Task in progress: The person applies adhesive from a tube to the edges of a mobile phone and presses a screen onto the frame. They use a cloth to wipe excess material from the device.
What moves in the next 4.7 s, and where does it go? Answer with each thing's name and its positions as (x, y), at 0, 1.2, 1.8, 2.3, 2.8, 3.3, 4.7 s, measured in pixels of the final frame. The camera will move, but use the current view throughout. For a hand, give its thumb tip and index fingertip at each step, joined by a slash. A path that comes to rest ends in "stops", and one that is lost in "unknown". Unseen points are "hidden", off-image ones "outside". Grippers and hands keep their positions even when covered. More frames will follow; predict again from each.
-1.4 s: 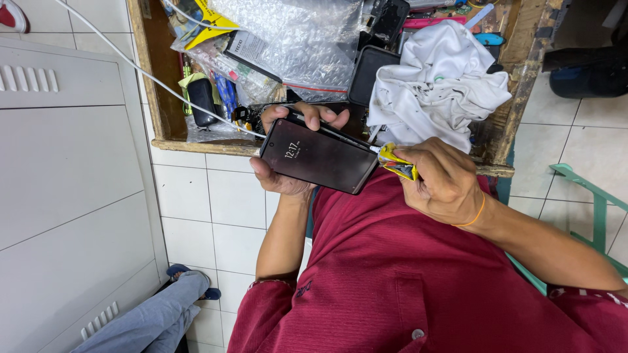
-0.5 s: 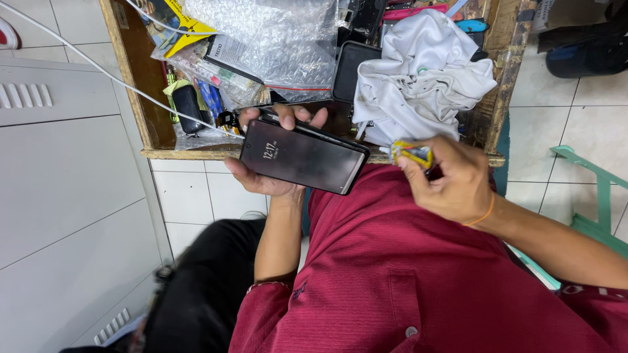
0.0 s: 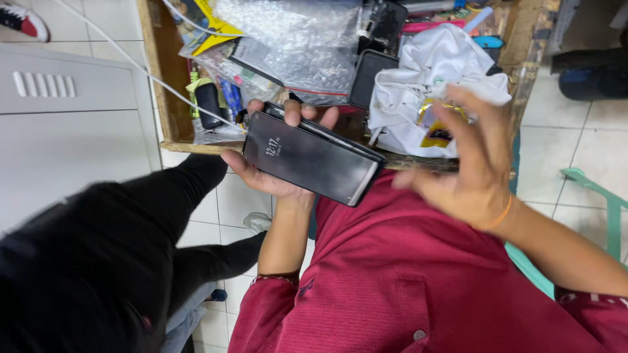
black smartphone with screen: (312, 155) (308, 172) (281, 182) (285, 184) (286, 184) (284, 184) (288, 179)
yellow adhesive tube: (439, 124) (439, 124) (414, 122) (320, 152) (316, 151) (314, 155) (321, 162)
left hand: (222, 155)/(260, 112) (302, 228)/(304, 121) (277, 225)/(315, 143) (287, 222)/(310, 149) (287, 223)/(316, 175) (288, 222)/(312, 166) (297, 221)/(313, 143)
right hand: (400, 173)/(441, 106) (347, 214)/(377, 145) (408, 132)/(421, 101) (325, 154)/(330, 138) (320, 154)/(321, 137) (320, 153)/(324, 141) (322, 165)/(336, 158)

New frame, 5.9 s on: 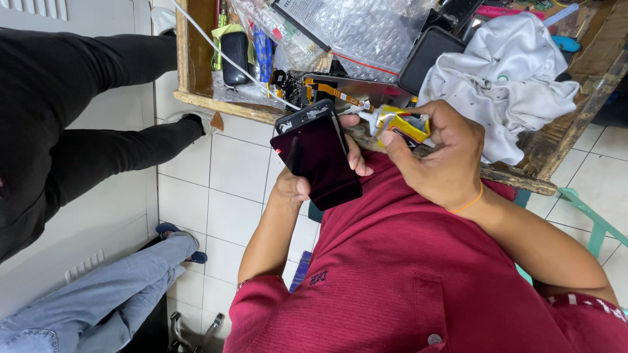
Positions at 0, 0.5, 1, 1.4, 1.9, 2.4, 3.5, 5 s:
black smartphone with screen: (318, 155) (324, 160) (328, 158) (322, 162) (366, 172) (386, 166) (382, 167) (378, 192)
yellow adhesive tube: (400, 126) (378, 127) (381, 134) (407, 121) (487, 86) stops
left hand: (306, 190)/(355, 117) (323, 202)/(355, 135) (332, 205)/(357, 143) (311, 204)/(360, 124) (323, 219)/(429, 151) (349, 211)/(450, 135) (342, 220)/(460, 107) (437, 193)/(435, 180)
right hand: (388, 131)/(403, 124) (369, 131)/(384, 116) (368, 134)/(388, 136) (397, 120)/(416, 115) (442, 132)/(460, 80) (449, 134)/(433, 79) (485, 132)/(483, 126) (431, 196)/(390, 206)

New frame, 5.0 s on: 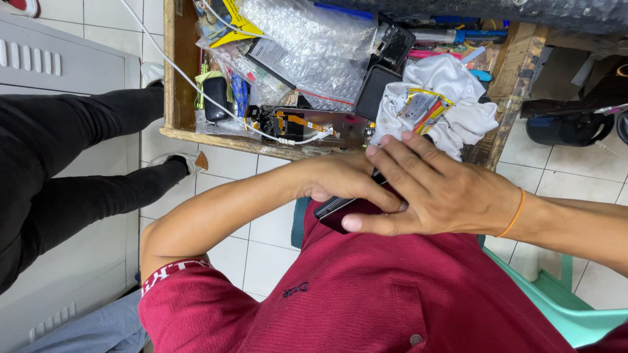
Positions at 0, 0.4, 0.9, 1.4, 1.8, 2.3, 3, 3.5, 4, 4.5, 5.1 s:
black smartphone with screen: (345, 208) (392, 173) (389, 172) (389, 172) (388, 173) (385, 172) (399, 185) (400, 187) (389, 183) (402, 183) (405, 180)
left hand: (394, 203)/(394, 194) (339, 132)/(375, 135) (369, 173)/(379, 150) (370, 173)/(380, 150) (369, 173)/(380, 151) (372, 171)/(379, 152) (349, 181)/(357, 162) (359, 190)/(351, 172) (373, 191)/(368, 166) (395, 193)/(395, 172) (391, 186)/(392, 166)
right hand: (386, 204)/(348, 213) (413, 204)/(419, 130) (400, 201)/(410, 143) (394, 204)/(407, 143) (392, 205)/(406, 144) (391, 207)/(403, 143) (424, 211)/(422, 179) (420, 206)/(428, 185) (399, 200)/(417, 177) (401, 198)/(415, 169) (400, 184)/(416, 164)

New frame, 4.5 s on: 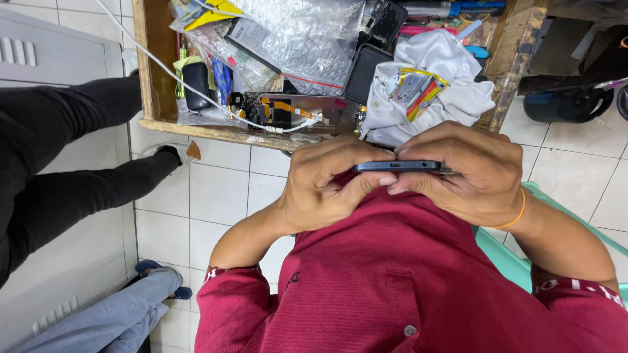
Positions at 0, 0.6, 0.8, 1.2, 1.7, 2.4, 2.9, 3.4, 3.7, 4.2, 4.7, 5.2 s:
black smartphone with screen: (394, 169) (397, 165) (394, 165) (383, 168) (358, 155) (357, 154) (359, 146) (356, 157) (362, 150) (367, 147) (366, 151) (357, 138)
yellow adhesive tube: (418, 92) (418, 92) (418, 92) (418, 92) (430, 97) (450, 89) (447, 118) (485, 38) stops
white cloth: (430, 84) (430, 84) (430, 84) (430, 84) (430, 84) (430, 84) (430, 84) (421, 80) (425, 81) (430, 78) (440, 77) (440, 77)
left hand: (387, 180)/(386, 157) (382, 172)/(383, 151) (382, 168)/(379, 148) (376, 158)/(376, 141) (350, 144)/(351, 130) (353, 138)/(356, 125) (355, 133)/(355, 119) (358, 141)/(356, 132) (371, 144)/(366, 135) (377, 143)/(375, 130) (354, 140)/(355, 123) (348, 122)/(337, 93)
right hand: (394, 184)/(408, 153) (392, 170)/(408, 148) (392, 171)/(406, 151) (387, 160)/(400, 143) (459, 113)/(465, 96) (459, 98)/(465, 84) (431, 123)/(448, 96) (422, 122)/(424, 117) (380, 132)/(382, 126) (390, 137)/(395, 131) (438, 126)/(422, 110) (399, 135)/(400, 122)

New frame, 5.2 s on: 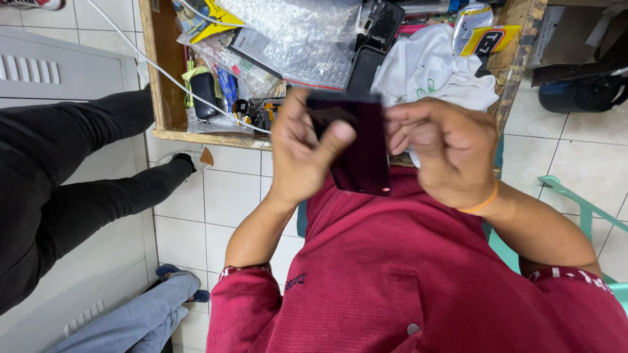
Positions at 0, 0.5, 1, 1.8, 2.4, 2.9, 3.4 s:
black smartphone with screen: (353, 142) (356, 101) (352, 99) (387, 128) (360, 124) (319, 119) (334, 130)
left hand: (344, 127)/(331, 98) (309, 86)/(333, 77) (304, 89)/(324, 74) (346, 154)/(341, 148) (301, 133)/(299, 116) (256, 103)/(272, 89) (342, 123)/(325, 110)
right hand: (395, 138)/(397, 124) (378, 128)/(407, 140) (385, 122)/(402, 114) (403, 136)/(425, 106) (401, 136)/(415, 124) (374, 136)/(373, 124) outside

